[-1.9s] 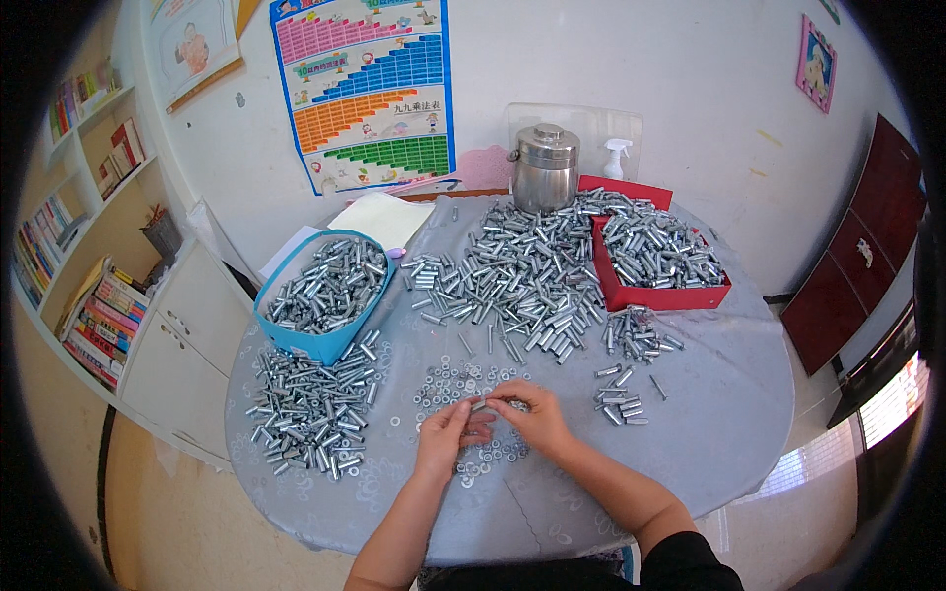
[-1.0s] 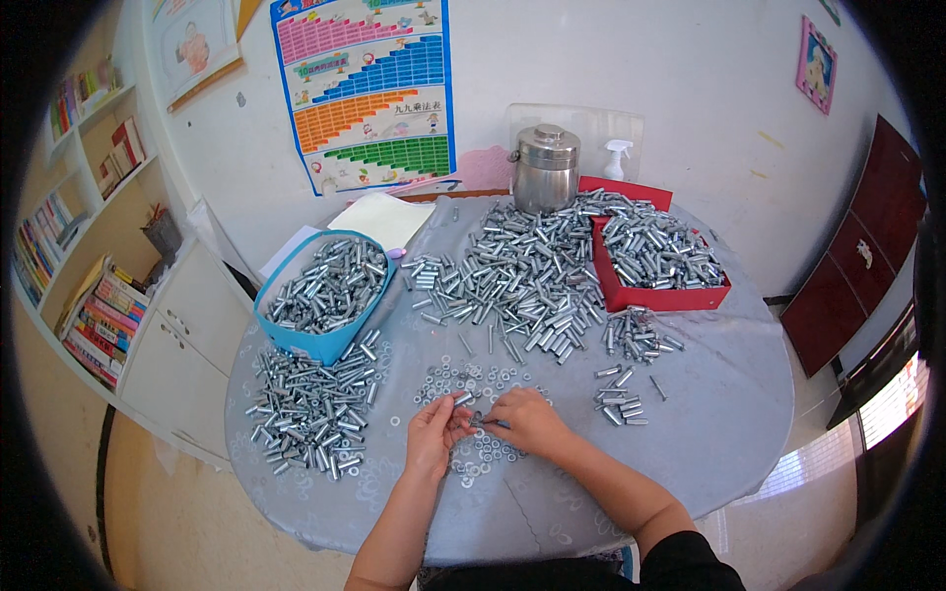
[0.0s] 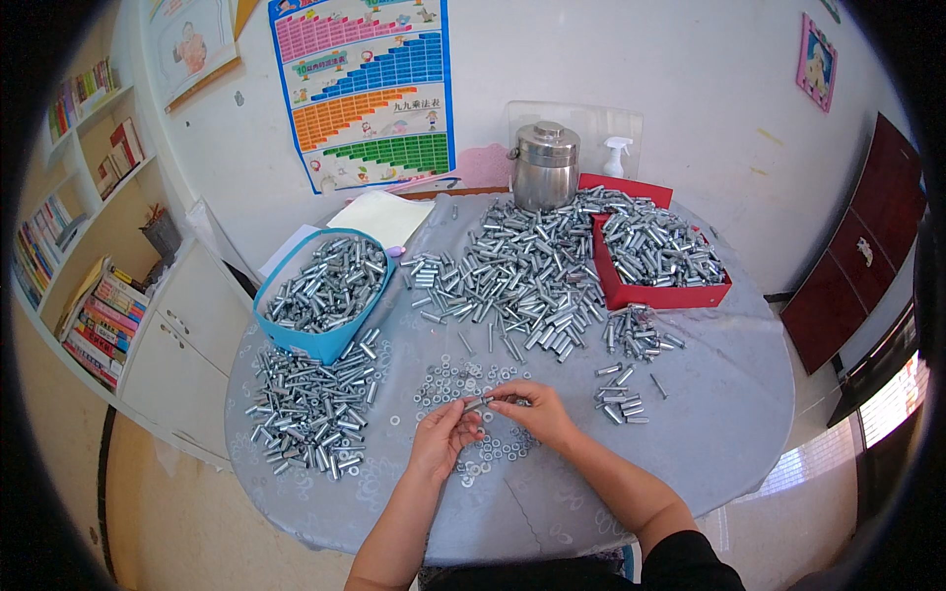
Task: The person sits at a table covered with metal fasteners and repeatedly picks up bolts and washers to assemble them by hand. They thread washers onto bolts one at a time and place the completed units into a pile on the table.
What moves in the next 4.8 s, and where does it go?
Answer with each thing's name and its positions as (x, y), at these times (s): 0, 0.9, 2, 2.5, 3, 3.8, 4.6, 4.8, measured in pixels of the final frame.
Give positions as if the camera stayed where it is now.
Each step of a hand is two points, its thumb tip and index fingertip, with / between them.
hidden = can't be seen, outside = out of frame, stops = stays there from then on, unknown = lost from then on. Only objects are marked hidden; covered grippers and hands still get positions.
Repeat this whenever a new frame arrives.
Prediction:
silver sleeve anchor bolt: (477, 402) (477, 401) (470, 399) (477, 402) (583, 337) hidden hidden hidden
right hand: (494, 406)/(490, 393) (502, 406)/(500, 392) (500, 394)/(494, 405) (503, 391)/(495, 388) (578, 341)/(579, 333) (585, 351)/(585, 344) stops

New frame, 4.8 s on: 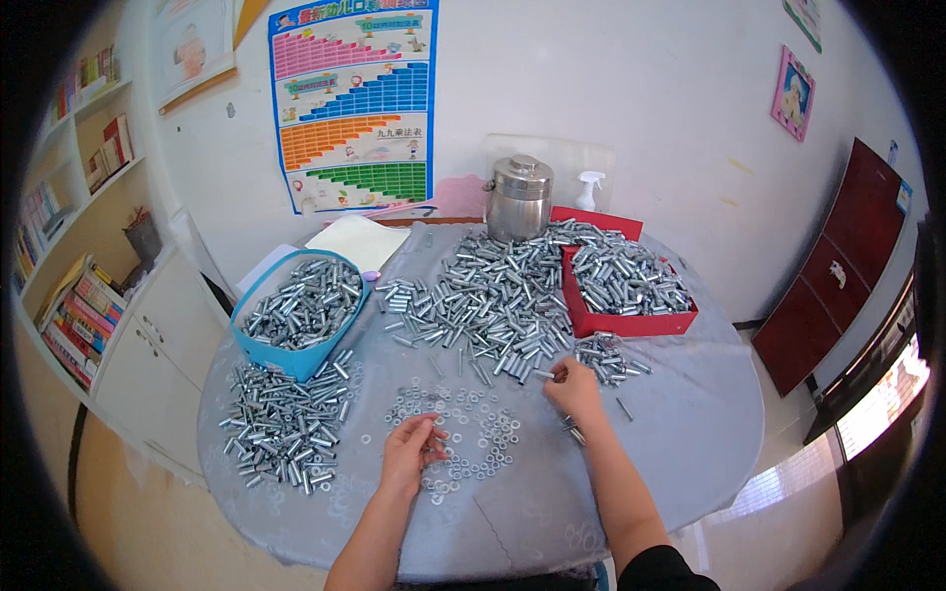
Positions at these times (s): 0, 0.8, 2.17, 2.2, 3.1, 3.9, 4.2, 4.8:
silver sleeve anchor bolt: (544, 374) (464, 432) (468, 423) (468, 424) (436, 421) (448, 427) stops
left hand: (428, 423)/(437, 418) (464, 442)/(461, 424) (460, 438)/(456, 427) (460, 438)/(457, 428) (441, 426)/(436, 418) (433, 423)/(431, 418) (435, 425)/(438, 425) (434, 424)/(436, 425)
right hand: (550, 383)/(555, 372) (481, 435)/(477, 424) (484, 408)/(480, 398) (484, 409)/(479, 398) (491, 449)/(488, 440) (470, 439)/(475, 433) (472, 427)/(472, 418) (495, 424)/(494, 414)

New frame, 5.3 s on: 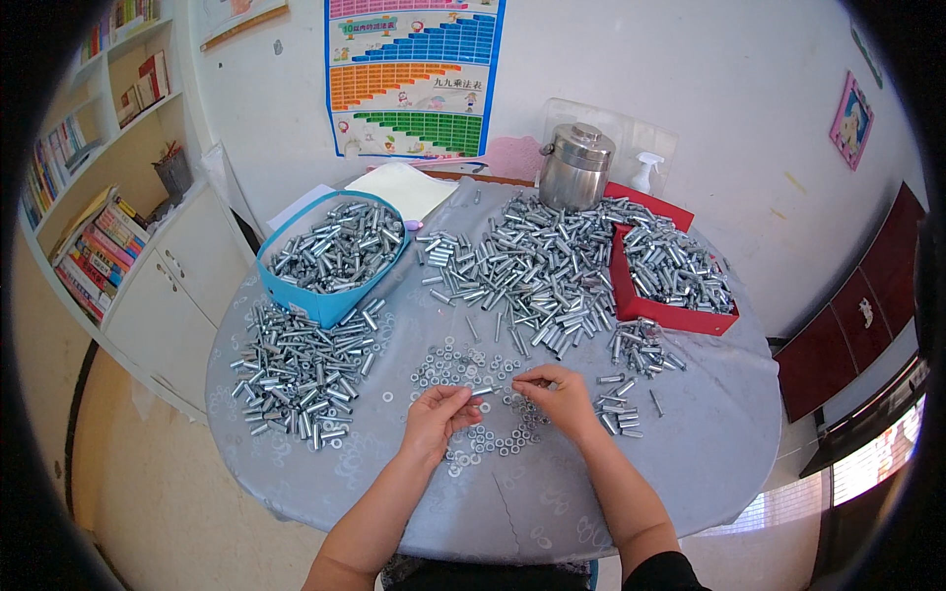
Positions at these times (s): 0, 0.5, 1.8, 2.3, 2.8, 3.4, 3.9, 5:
silver sleeve anchor bolt: (482, 392) (490, 398) (491, 397) (478, 389) (484, 393) (627, 344) hidden hidden
right hand: (520, 388)/(519, 383) (511, 391)/(503, 386) (515, 385)/(510, 396) (515, 382)/(504, 387) (504, 395)/(497, 383) (625, 345)/(625, 338) (577, 359)/(571, 347) (500, 387)/(504, 368)

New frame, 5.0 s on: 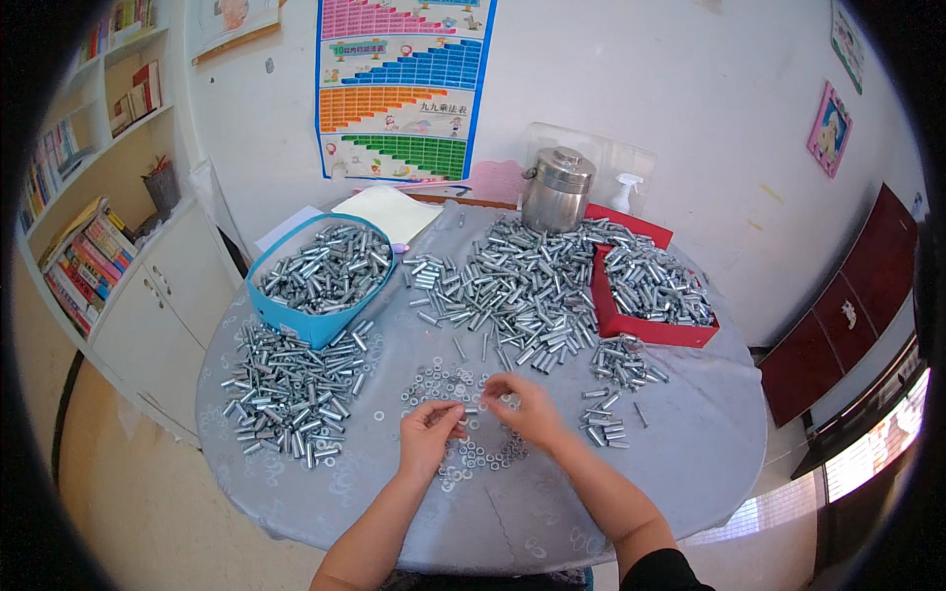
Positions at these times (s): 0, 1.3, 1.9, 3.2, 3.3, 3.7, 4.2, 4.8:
silver sleeve anchor bolt: (471, 411) (470, 414) (447, 401) (466, 407) (467, 408) (464, 405) (465, 406) (474, 414)
right hand: (489, 404)/(491, 385) (502, 396)/(499, 385) (482, 424)/(480, 413) (488, 408)/(486, 401) (489, 408)/(487, 399) (505, 400)/(507, 392) (495, 406)/(497, 401) (494, 402)/(488, 398)

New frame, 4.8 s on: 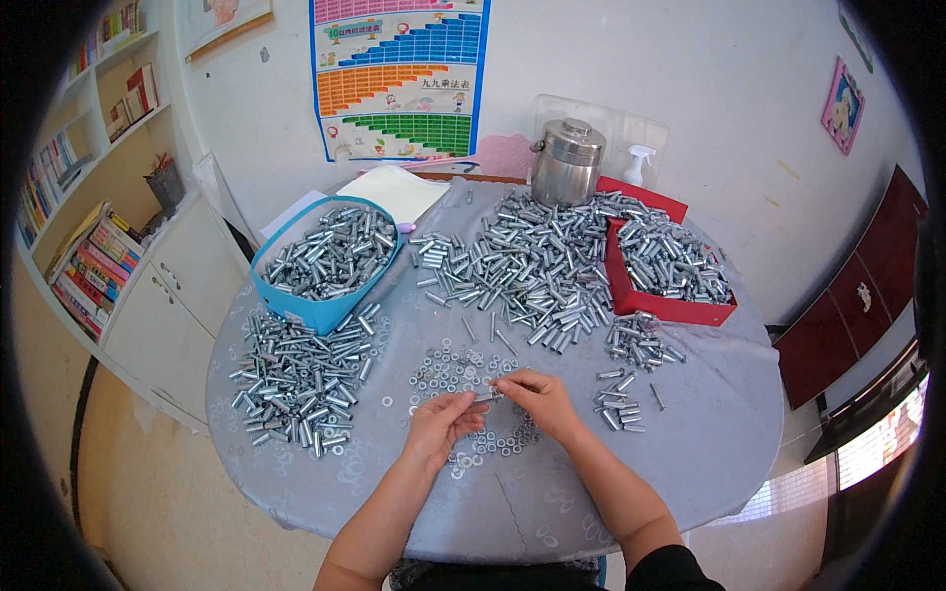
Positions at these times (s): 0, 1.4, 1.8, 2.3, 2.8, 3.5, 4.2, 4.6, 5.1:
silver sleeve anchor bolt: (483, 397) (485, 395) (475, 389) (486, 394) (620, 335) hidden hidden hidden hidden
silver sleeve anchor bolt: hidden hidden hidden hidden hidden hidden (507, 340) (500, 368) (511, 369)
left hand: (464, 395)/(472, 397) (464, 393)/(471, 393) (457, 390)/(462, 389) (464, 393)/(468, 390) (453, 386)/(464, 382) (449, 386)/(459, 383) (448, 385)/(457, 380) (457, 388)/(462, 379) (451, 388)/(454, 385)
right hand: (504, 385)/(498, 381) (506, 389)/(507, 390) (511, 378)/(499, 390) (496, 396)/(489, 384) (611, 336)/(615, 328) (608, 320)/(610, 312) (510, 351)/(519, 344) (501, 382)/(508, 369) (504, 381)/(502, 372)

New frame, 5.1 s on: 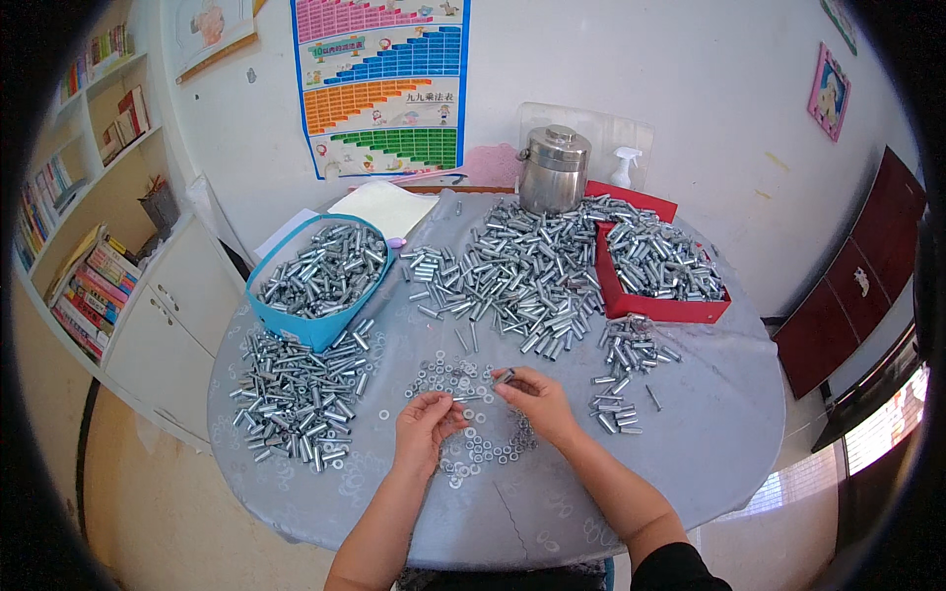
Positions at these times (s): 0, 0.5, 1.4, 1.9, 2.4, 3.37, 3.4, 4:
silver sleeve anchor bolt: (504, 378) (484, 400) (459, 392) (472, 399) (475, 402) (469, 399) (469, 399) (477, 404)
left hand: (446, 399)/(449, 396) (464, 407)/(471, 407) (440, 397)/(446, 394) (452, 403)/(461, 402) (455, 406)/(466, 407) (449, 402)/(458, 401) (449, 402)/(458, 401) (455, 407)/(466, 407)
right hand: (498, 390)/(496, 382) (487, 409)/(485, 392) (487, 409)/(492, 402) (496, 396)/(494, 391) (498, 391)/(491, 388) (509, 410)/(510, 402) (507, 407)/(508, 400) (500, 398)/(496, 391)

